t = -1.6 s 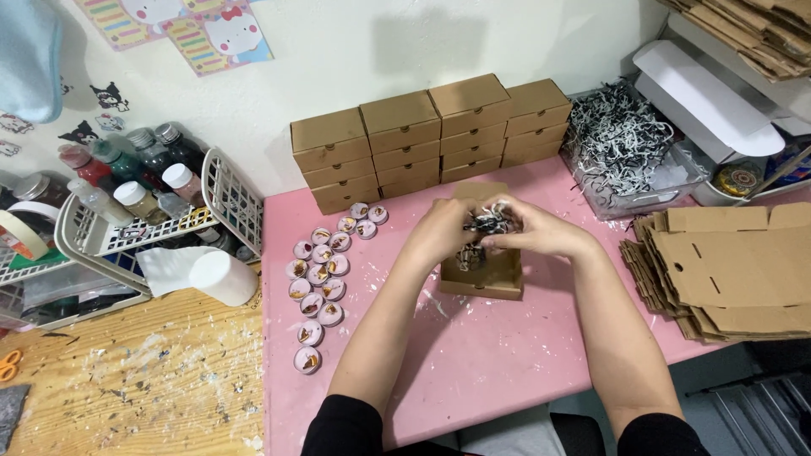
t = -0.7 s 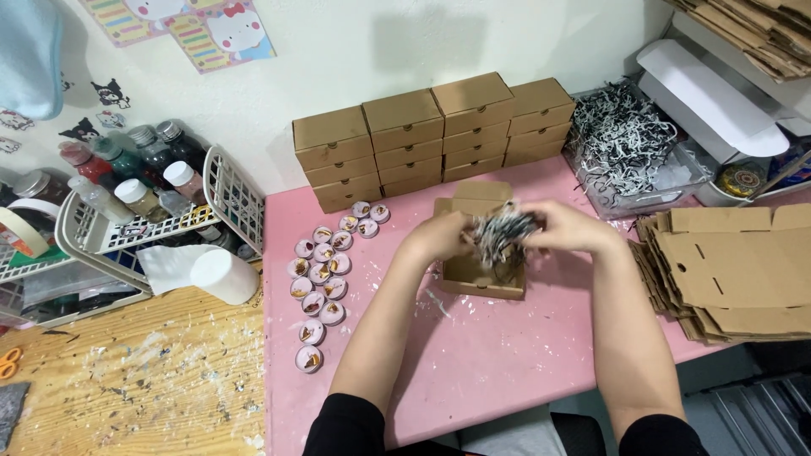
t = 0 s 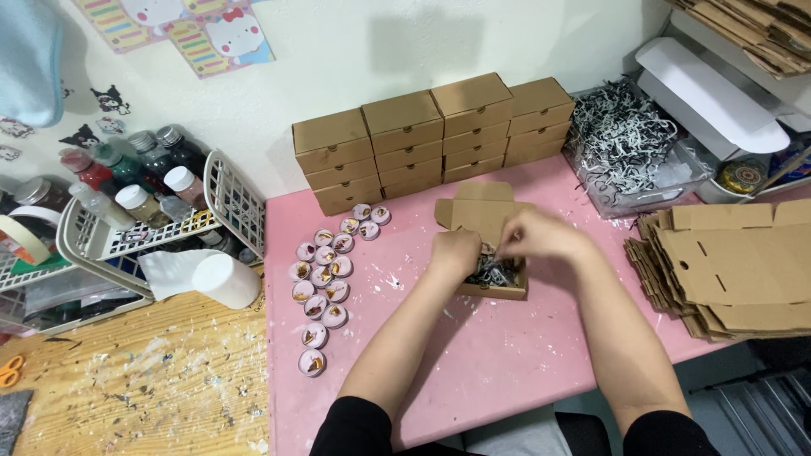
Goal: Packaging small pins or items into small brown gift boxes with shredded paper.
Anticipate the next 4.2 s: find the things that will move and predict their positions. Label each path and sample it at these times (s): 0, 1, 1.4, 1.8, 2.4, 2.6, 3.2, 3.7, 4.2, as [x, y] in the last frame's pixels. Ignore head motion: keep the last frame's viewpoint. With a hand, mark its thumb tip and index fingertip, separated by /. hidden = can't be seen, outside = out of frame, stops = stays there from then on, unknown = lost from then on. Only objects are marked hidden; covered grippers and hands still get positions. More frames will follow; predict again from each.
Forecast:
bunch of black and white shredded paper: [490, 269] [504, 265] [507, 264] [505, 265] [496, 264] [481, 276] stops
small clear plastic bag: hidden hidden hidden hidden [609, 158] [579, 164] [444, 283] [444, 273] [448, 290]
left hand: [469, 260]/[469, 256] [495, 281]/[499, 268] [499, 282]/[501, 266] [499, 279]/[502, 261] [495, 265]/[489, 245] [481, 253]/[476, 222] [453, 261]/[455, 212] [438, 250]/[433, 236] [444, 262]/[445, 244]
right hand: [503, 256]/[502, 248] [602, 165]/[606, 188] [630, 164]/[645, 160] [596, 191]/[631, 171] [611, 167]/[608, 162] [592, 169]/[594, 148] [452, 261]/[458, 236] [451, 261]/[449, 230] [457, 264]/[459, 253]

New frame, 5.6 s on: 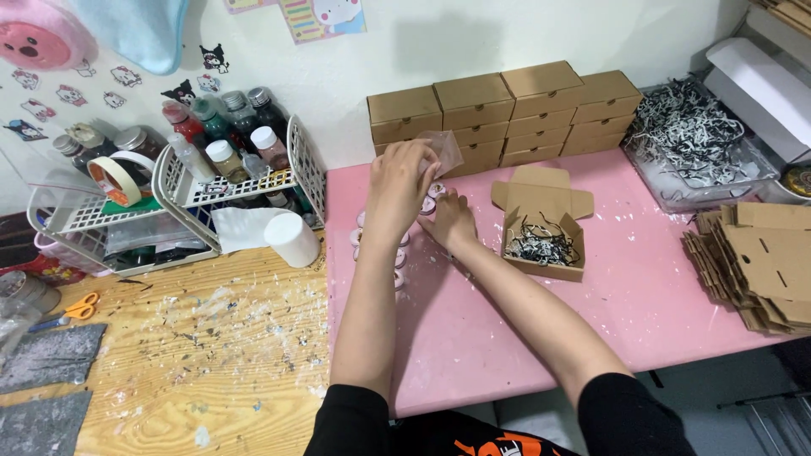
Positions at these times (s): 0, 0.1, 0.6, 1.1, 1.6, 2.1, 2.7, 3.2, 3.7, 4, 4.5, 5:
small brown cardboard gift box: [544, 238] [544, 238] [544, 238] [544, 238] [544, 238] [544, 238] [544, 238] [544, 243] [544, 242] [545, 242] [541, 235] [531, 226]
small clear plastic bag: [440, 152] [438, 154] [462, 163] [592, 234] [585, 231] [586, 227] [595, 178] [598, 199] [580, 210] stops
round pink pin: [427, 205] [426, 206] [527, 194] [563, 204] [556, 215] [554, 243] [598, 199] [610, 209] [599, 217] [599, 208] stops
left hand: [439, 166]/[430, 160] [440, 168]/[430, 162] [437, 171]/[434, 168] [520, 255]/[524, 250] [523, 254]/[524, 246] [523, 250]/[523, 242] [529, 219]/[503, 186] [530, 277]/[503, 208] [531, 279]/[506, 211] [532, 279]/[508, 216] [528, 278]/[505, 214] [523, 257]/[487, 197]
right hand: [421, 223]/[444, 205] [416, 218]/[441, 195] [523, 214]/[524, 186] [553, 230]/[544, 197] [547, 238]/[535, 215] [538, 239]/[525, 232] [576, 201]/[571, 193] [564, 224]/[560, 218] [547, 253]/[546, 222] [567, 210]/[579, 208] [567, 223]/[591, 207] [561, 216]/[554, 202]

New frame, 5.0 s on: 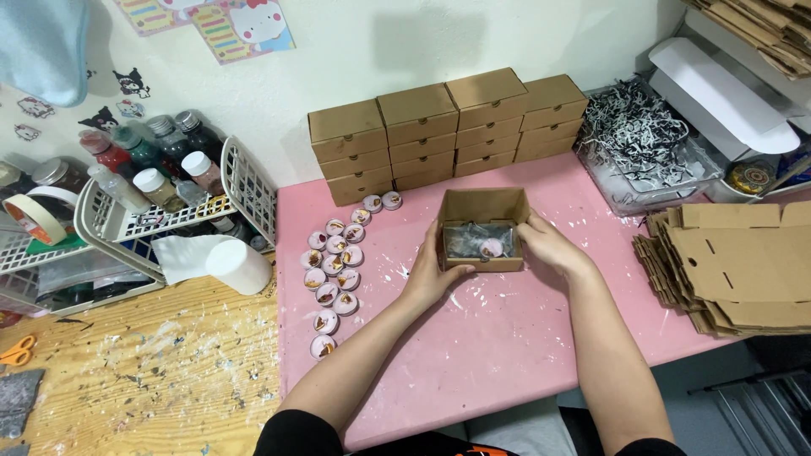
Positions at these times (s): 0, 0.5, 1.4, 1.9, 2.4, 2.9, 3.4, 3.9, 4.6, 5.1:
small brown cardboard gift box: [483, 238] [476, 240] [474, 236] [470, 230] [498, 193] [553, 90] [554, 82] stops
small brown cardboard gift box: [748, 262] [748, 262] [748, 262] [748, 262] [748, 262] [748, 262] [748, 262] [789, 251] [577, 187] [476, 253]
left hand: [476, 271]/[436, 212] [468, 263]/[433, 216] [448, 241]/[440, 220] [458, 261]/[430, 217] [465, 251]/[435, 208] [411, 158]/[392, 118] [426, 159]/[404, 115] [611, 267]/[617, 243] [521, 222]/[566, 231] [427, 261]/[409, 228]
right hand: [514, 224]/[509, 209] [503, 214]/[509, 208] [495, 235]/[489, 222] [498, 233]/[497, 219] [522, 201]/[527, 174] [573, 89]/[592, 84] [563, 94]/[607, 69] [653, 229]/[667, 229] [557, 268]/[550, 255] [555, 269]/[545, 238]

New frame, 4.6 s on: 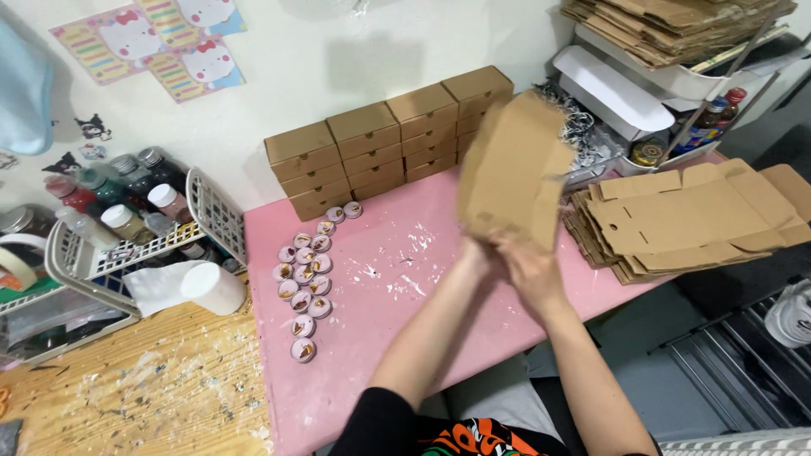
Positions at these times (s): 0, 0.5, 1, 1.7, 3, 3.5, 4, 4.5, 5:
small brown cardboard gift box: [513, 174] [437, 246] [438, 252] [436, 255] [438, 249] [445, 242] [450, 236] stops
bunch of black and white shredded paper: hidden hidden hidden hidden hidden hidden hidden [553, 136] [509, 155]
left hand: [473, 212]/[513, 215] [393, 260]/[373, 231] [427, 293]/[406, 234] [427, 334]/[417, 241] [427, 286]/[423, 280] [425, 281]/[424, 266] [447, 258]/[440, 236] [553, 167]/[539, 109] [499, 159]/[505, 147]
right hand: [504, 246]/[496, 235] [507, 250]/[495, 224] [455, 281]/[449, 217] [445, 281]/[442, 232] [455, 283]/[463, 279] [575, 116]/[556, 136] [600, 125]/[592, 117] [589, 136]/[578, 119] [523, 169]/[540, 126]

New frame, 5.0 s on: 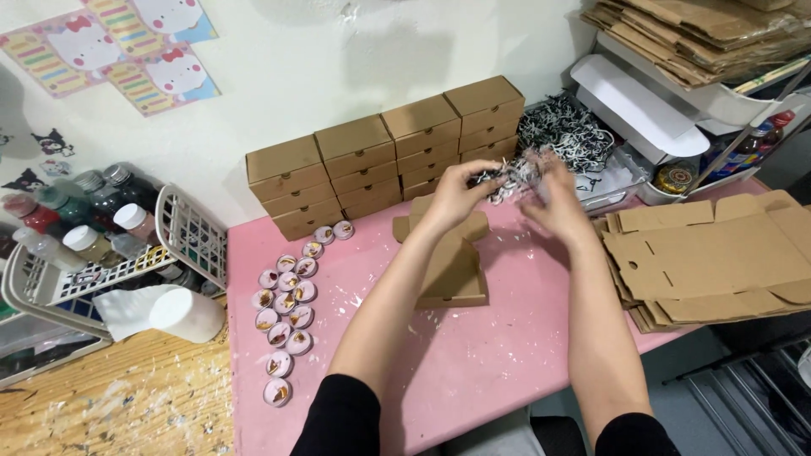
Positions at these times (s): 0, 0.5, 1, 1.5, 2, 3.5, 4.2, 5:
bunch of black and white shredded paper: [509, 179] [421, 217] [419, 224] [424, 281] [423, 277] [442, 270] [448, 266] [449, 267]
left hand: [498, 184]/[505, 171] [431, 214]/[433, 199] [436, 223]/[441, 198] [436, 276]/[452, 254] [415, 264]/[409, 247] [429, 279]/[439, 257] [442, 289]/[448, 279] [441, 291]/[448, 262]
right hand: [526, 192]/[545, 146] [522, 171]/[518, 166] [515, 183]/[508, 170] [519, 171]/[514, 169] [459, 236]/[446, 223] [490, 254]/[482, 245] [553, 179]/[551, 170] [558, 179]/[562, 173]

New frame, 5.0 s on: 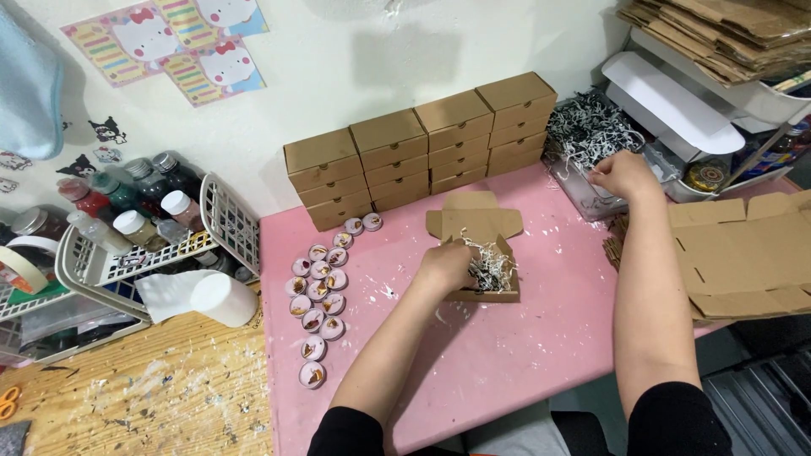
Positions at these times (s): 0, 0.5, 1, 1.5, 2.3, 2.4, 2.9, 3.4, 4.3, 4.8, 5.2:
bunch of black and white shredded paper: [489, 265] [484, 276] [458, 302] stops
small clear plastic bag: hidden [600, 184] [567, 162] [442, 284] [412, 295] [416, 299] [418, 296] [376, 235] [335, 235] [401, 293] [417, 307]
round pink pin: [332, 327] [332, 327] [332, 327] hidden hidden hidden hidden hidden [374, 298] [442, 238] [435, 263]
left hand: [470, 289]/[477, 261] [464, 291]/[469, 245] [446, 287]/[436, 251] [438, 270]/[440, 243] [427, 263]/[417, 250] [425, 267]/[423, 254] [428, 268]/[426, 259] [366, 236]/[365, 236] [327, 236]/[323, 232] [398, 273]/[396, 271] [425, 291]/[426, 283]
right hand: [589, 182]/[593, 175] [588, 196]/[605, 175] [592, 166]/[592, 157] [457, 256]/[460, 238] [443, 269]/[435, 253] [443, 272]/[439, 261] [446, 268]/[440, 255] [419, 309]/[414, 309] [378, 315]/[374, 287] [451, 252]/[443, 221] [446, 268]/[436, 246]

